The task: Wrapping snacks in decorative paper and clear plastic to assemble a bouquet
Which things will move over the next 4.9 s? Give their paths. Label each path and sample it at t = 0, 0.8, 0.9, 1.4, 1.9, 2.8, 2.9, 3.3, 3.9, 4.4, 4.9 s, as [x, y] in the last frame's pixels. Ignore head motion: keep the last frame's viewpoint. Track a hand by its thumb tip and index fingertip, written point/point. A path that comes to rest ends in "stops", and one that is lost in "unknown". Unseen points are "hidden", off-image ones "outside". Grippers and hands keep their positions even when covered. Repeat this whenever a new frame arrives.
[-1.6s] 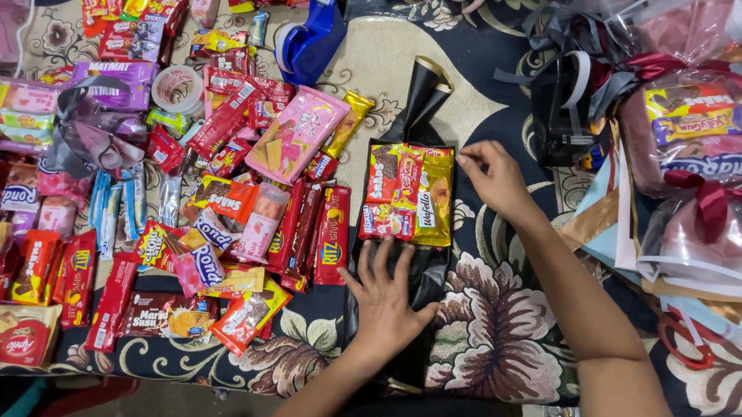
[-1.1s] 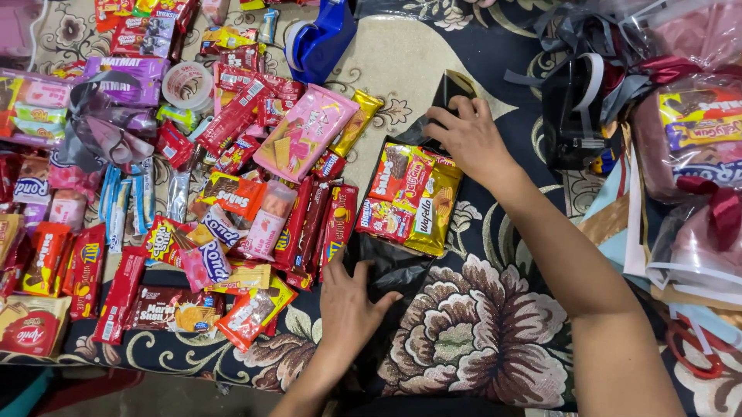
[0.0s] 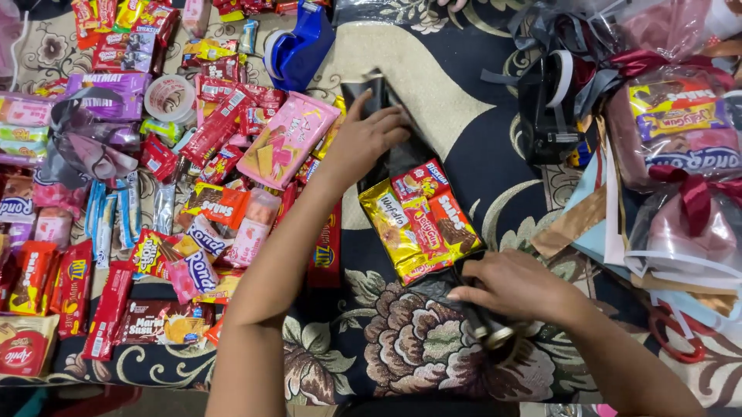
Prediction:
left hand: [401, 140]/[403, 135] [376, 185]/[369, 149] [376, 182]/[362, 149] [393, 184]/[366, 145] [391, 187]/[357, 153] [392, 187]/[368, 150] [392, 187]/[370, 149] [390, 187]/[372, 150] [372, 186]/[382, 175] [364, 174]/[391, 174] [387, 191]/[392, 181]
right hand: [454, 293]/[471, 290] [440, 180]/[441, 153] [440, 181]/[443, 153] [399, 192]/[392, 172] [404, 192]/[383, 178] [406, 190]/[389, 165] [406, 189]/[389, 161] [406, 191]/[390, 169] [406, 191]/[399, 178] [406, 192]/[396, 172] [405, 194]/[400, 181]

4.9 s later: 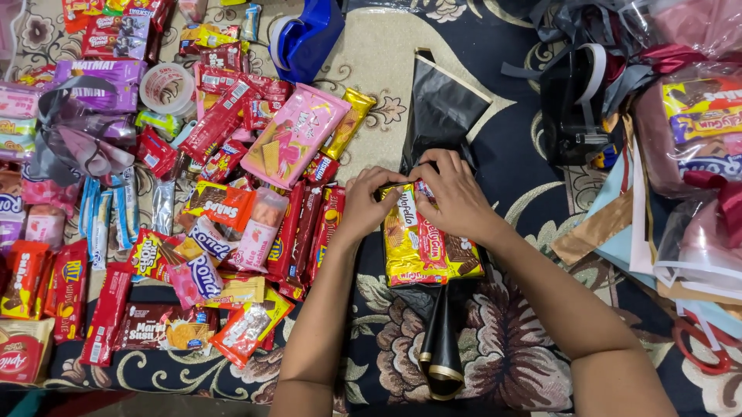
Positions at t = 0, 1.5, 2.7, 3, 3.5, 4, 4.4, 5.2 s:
strip of clear tape: hidden hidden [601, 142] [595, 157] [482, 181] [406, 173] [402, 179] [403, 178]
left hand: [402, 192]/[407, 182] [406, 188]/[412, 179] [408, 185]/[412, 180] [408, 186]/[412, 180] [408, 188]/[413, 176] [407, 195]/[390, 165] [407, 194]/[395, 165] [409, 194]/[406, 178]
right hand: [421, 196]/[416, 182] [439, 179]/[430, 173] [609, 150]/[606, 166] [595, 161]/[599, 177] [494, 189]/[486, 179] [416, 173]/[421, 169] [415, 178]/[410, 174] [412, 178]/[409, 178]

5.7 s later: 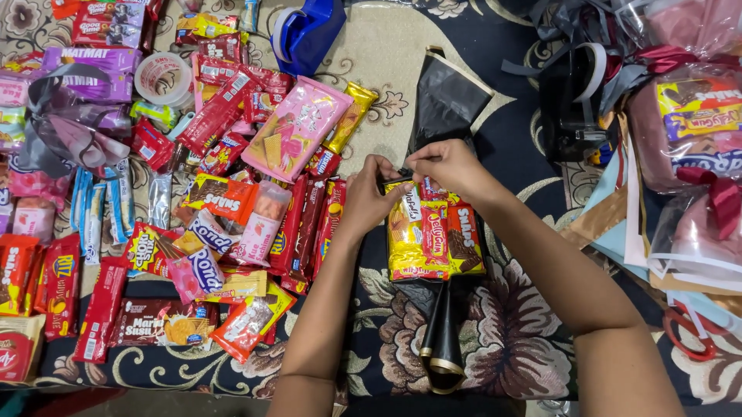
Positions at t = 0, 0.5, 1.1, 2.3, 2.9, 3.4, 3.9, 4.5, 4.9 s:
left hand: [412, 189]/[390, 171] [412, 189]/[410, 177] [412, 190]/[412, 178] [451, 193]/[454, 176] [449, 195]/[451, 177] [451, 191]/[444, 167] [451, 194]/[453, 163] [431, 182]/[437, 175] [424, 172]/[430, 162]
right hand: [414, 166]/[410, 161] [415, 180]/[413, 179] [420, 185]/[415, 178] [474, 175]/[476, 159] [468, 173]/[458, 164] [465, 178]/[454, 167] [465, 176]/[450, 172] [449, 179]/[450, 167] [450, 179]/[451, 173]

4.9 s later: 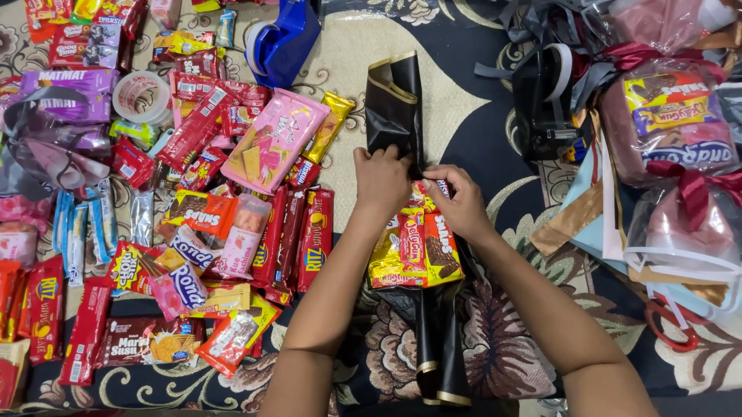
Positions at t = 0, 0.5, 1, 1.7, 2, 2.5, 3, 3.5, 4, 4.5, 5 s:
strip of clear tape: hidden hidden hidden hidden hidden hidden hidden hidden hidden [564, 110] [561, 151]
left hand: [403, 176]/[409, 166] [395, 156]/[390, 132] [405, 183]/[424, 165] [361, 167]/[381, 144] [408, 201]/[413, 190] [404, 203]/[413, 178] [420, 200]/[415, 183] [410, 182]/[414, 179] [408, 188]/[413, 182] [408, 188]/[413, 175] [409, 189]/[414, 175]
right hand: [426, 183]/[427, 176] [425, 183]/[416, 174] [421, 188]/[413, 187] [422, 188]/[420, 178] [421, 188]/[419, 175] [457, 170]/[443, 167] [448, 188]/[446, 178] [440, 186]/[446, 180] [591, 109]/[591, 119] [573, 112]/[568, 126] [564, 154]/[563, 170]

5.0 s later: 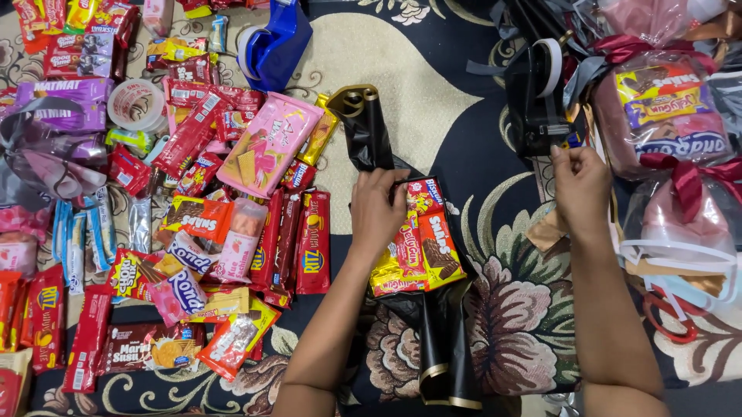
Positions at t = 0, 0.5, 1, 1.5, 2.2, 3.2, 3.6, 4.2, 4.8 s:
snack bundle in black gold-edged wrapping paper: [416, 237] [416, 237] [412, 237] [413, 238] [412, 237] [402, 237] stops
strip of clear tape: [554, 145] [490, 166] [409, 174] [403, 179] hidden hidden hidden hidden hidden
left hand: [403, 186]/[408, 173] [406, 189]/[406, 170] [403, 187]/[401, 164] [402, 188]/[398, 168] [398, 181]/[400, 171] [405, 305]/[422, 296] [409, 304]/[423, 295] [410, 300]/[418, 287] [409, 303]/[424, 281]
right hand: [557, 147]/[557, 163] [498, 178]/[495, 162] [420, 177]/[416, 168] [416, 183]/[412, 182] [423, 192]/[417, 174] [453, 270]/[438, 264] [472, 294]/[459, 275] [438, 291]/[431, 290] [429, 281]/[427, 282]

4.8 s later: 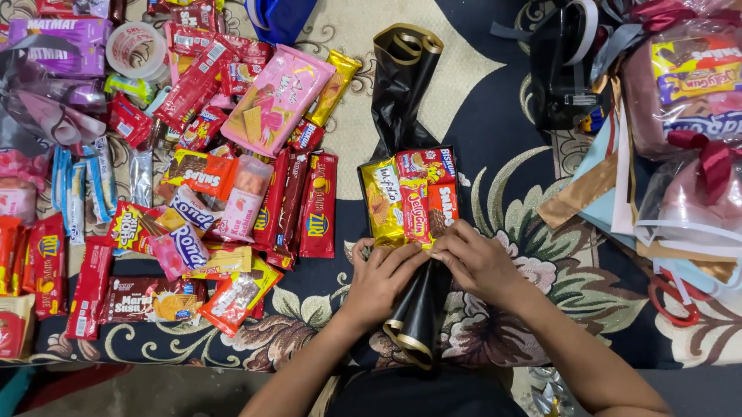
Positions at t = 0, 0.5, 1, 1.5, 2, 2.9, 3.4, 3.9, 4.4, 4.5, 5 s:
left hand: [417, 273]/[434, 251] [423, 284]/[431, 268] [424, 281]/[428, 269] [422, 275]/[429, 263] [423, 275]/[427, 267] [428, 280]/[425, 266] [387, 265]/[387, 252] [360, 196]/[356, 163] [372, 194]/[367, 155] [375, 194]/[368, 154] [362, 194]/[347, 164]
right hand: [438, 252]/[436, 253] [436, 255]/[435, 255] [453, 256]/[460, 251] [459, 255]/[462, 257] [429, 252]/[421, 240] [427, 243]/[426, 243] [436, 256]/[426, 245] [463, 182]/[457, 147] [445, 189]/[454, 149] [447, 189]/[458, 147] [462, 178]/[474, 154]

